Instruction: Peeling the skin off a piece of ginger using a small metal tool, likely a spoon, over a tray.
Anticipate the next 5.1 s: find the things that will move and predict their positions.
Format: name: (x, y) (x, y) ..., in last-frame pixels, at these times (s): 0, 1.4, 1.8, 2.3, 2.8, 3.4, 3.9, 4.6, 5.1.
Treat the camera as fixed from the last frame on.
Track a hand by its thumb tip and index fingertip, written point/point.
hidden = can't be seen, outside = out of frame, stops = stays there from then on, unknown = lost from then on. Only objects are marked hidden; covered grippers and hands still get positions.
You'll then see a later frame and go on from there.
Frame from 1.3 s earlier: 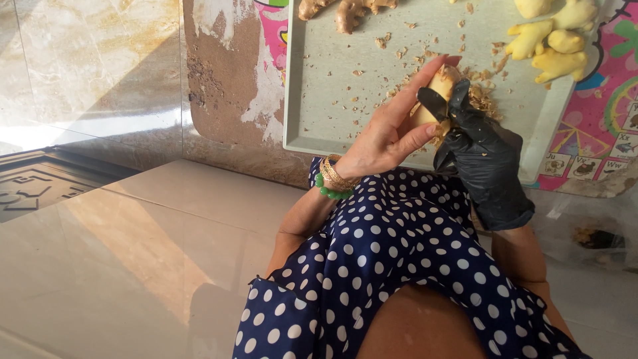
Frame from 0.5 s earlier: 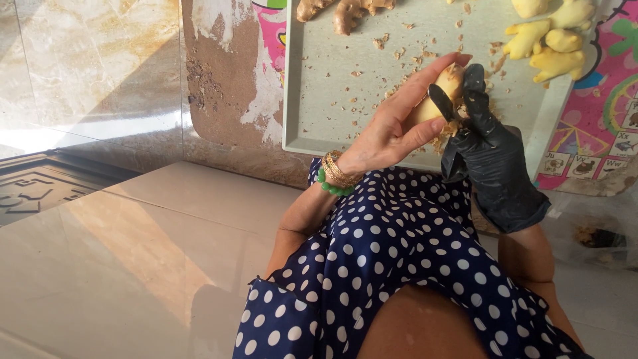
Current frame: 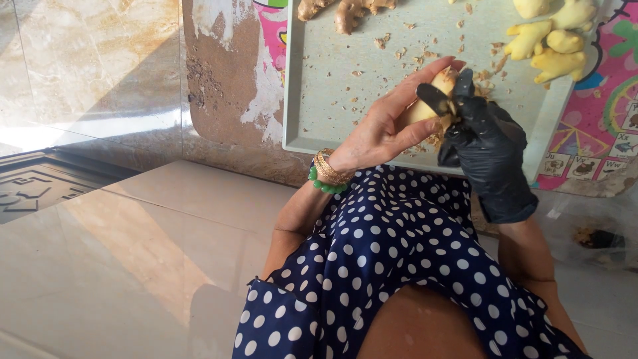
partly peeled ginger piece: (434, 97) (435, 92) (439, 85) (441, 94) (435, 84) (435, 93) (437, 90) (436, 90) (430, 98)
small knife with dark blade: (437, 102) (446, 108) (426, 110) (466, 104) (431, 99) (437, 102) (433, 101) (428, 102) (427, 96)
left hand: (436, 128)/(446, 65) (423, 83)/(453, 46) (427, 85)/(446, 46) (431, 91)/(450, 52) (428, 97)/(443, 49) (421, 95)/(445, 51) (424, 101)/(443, 48) (415, 98)/(440, 51) (411, 91)/(443, 64)
right hand: (458, 125)/(457, 97) (457, 132)/(468, 90) (445, 129)/(454, 94) (465, 118)/(471, 75) (453, 129)/(453, 92) (452, 127)/(463, 83) (458, 129)/(464, 82) (449, 128)/(460, 82) (445, 117)/(448, 77)

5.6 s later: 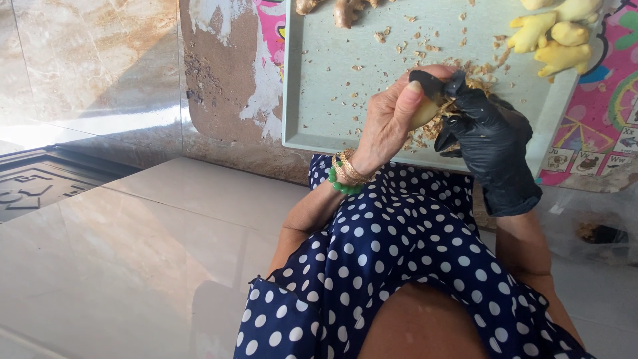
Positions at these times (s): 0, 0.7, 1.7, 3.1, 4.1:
partly peeled ginger piece: (426, 105) (428, 82) (422, 88) (415, 88) (417, 92)
small knife with dark blade: (431, 88) (426, 109) (422, 102) (411, 107) (418, 103)
left hand: (418, 89)/(445, 73) (403, 114)/(440, 39) (419, 103)/(436, 55) (366, 89)/(427, 40) (413, 109)/(432, 57)
right hand: (452, 116)/(457, 97) (446, 131)/(452, 90) (446, 129)/(453, 78) (440, 136)/(439, 94) (440, 127)/(441, 92)

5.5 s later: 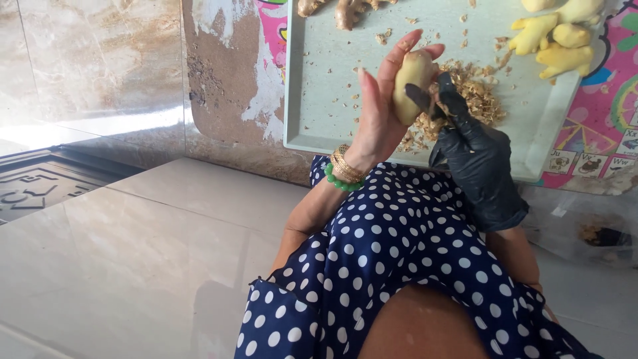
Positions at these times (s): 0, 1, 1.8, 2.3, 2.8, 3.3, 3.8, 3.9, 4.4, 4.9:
partly peeled ginger piece: (412, 87) (415, 82) (410, 83) (415, 85) (411, 94) (411, 87) (420, 82) (420, 82) (424, 85) (421, 88)
small knife with dark blade: (424, 102) (409, 98) (407, 104) (411, 96) (410, 89) (454, 73) (415, 104) (417, 101) (415, 106) (418, 93)
left hand: (361, 72)/(417, 34) (393, 97)/(421, 43) (375, 96)/(417, 42) (401, 91)/(422, 49) (403, 89)/(421, 64) (401, 62)/(422, 36) (406, 70)/(425, 42) (406, 73)/(425, 47) (410, 74)/(433, 47) (409, 83)/(423, 51)
right hand: (447, 131)/(446, 94) (430, 125)/(436, 82) (430, 125)/(436, 87) (433, 125)/(433, 90) (434, 123)/(427, 94) (463, 113)/(468, 71) (430, 125)/(455, 75) (434, 125)/(452, 78) (430, 130)/(458, 74) (430, 115)/(447, 71)

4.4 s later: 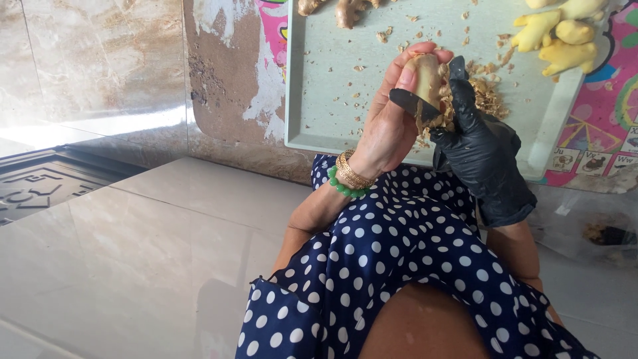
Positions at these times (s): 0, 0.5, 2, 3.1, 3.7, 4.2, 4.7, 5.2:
partly peeled ginger piece: (425, 84) (421, 87) (429, 79) (430, 84) (429, 89) (431, 92) (430, 99) (429, 90)
small knife with dark blade: (416, 105) (418, 91) (423, 100) (447, 99) (431, 88) (429, 97) (451, 76) (441, 99)
left hand: (410, 73)/(433, 45) (409, 82)/(423, 49) (413, 92)/(422, 51) (414, 81)/(431, 44) (411, 91)/(426, 60) (412, 89)/(429, 66) (413, 88)/(433, 67) (414, 94)/(426, 59)
right hand: (431, 129)/(459, 72) (431, 114)/(448, 69) (451, 125)/(446, 90) (457, 130)/(475, 65) (448, 109)/(457, 72) (450, 124)/(458, 82) (467, 105)/(469, 71) (456, 130)/(482, 68)

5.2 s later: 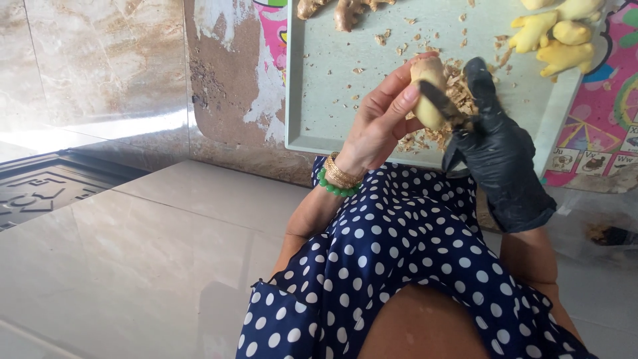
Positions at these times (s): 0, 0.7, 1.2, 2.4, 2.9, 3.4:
small knife with dark blade: (440, 101) (458, 101) (435, 104) (430, 102) (423, 93) (453, 91)
left hand: (412, 96)/(424, 61) (427, 109)/(433, 63) (416, 102)/(430, 65) (419, 105)/(423, 56) (421, 106)/(422, 59) (414, 95)/(423, 55)
right hand: (455, 131)/(480, 70) (460, 119)/(460, 90) (449, 136)/(461, 78) (453, 134)/(457, 88) (449, 125)/(446, 88) (460, 124)/(475, 70)

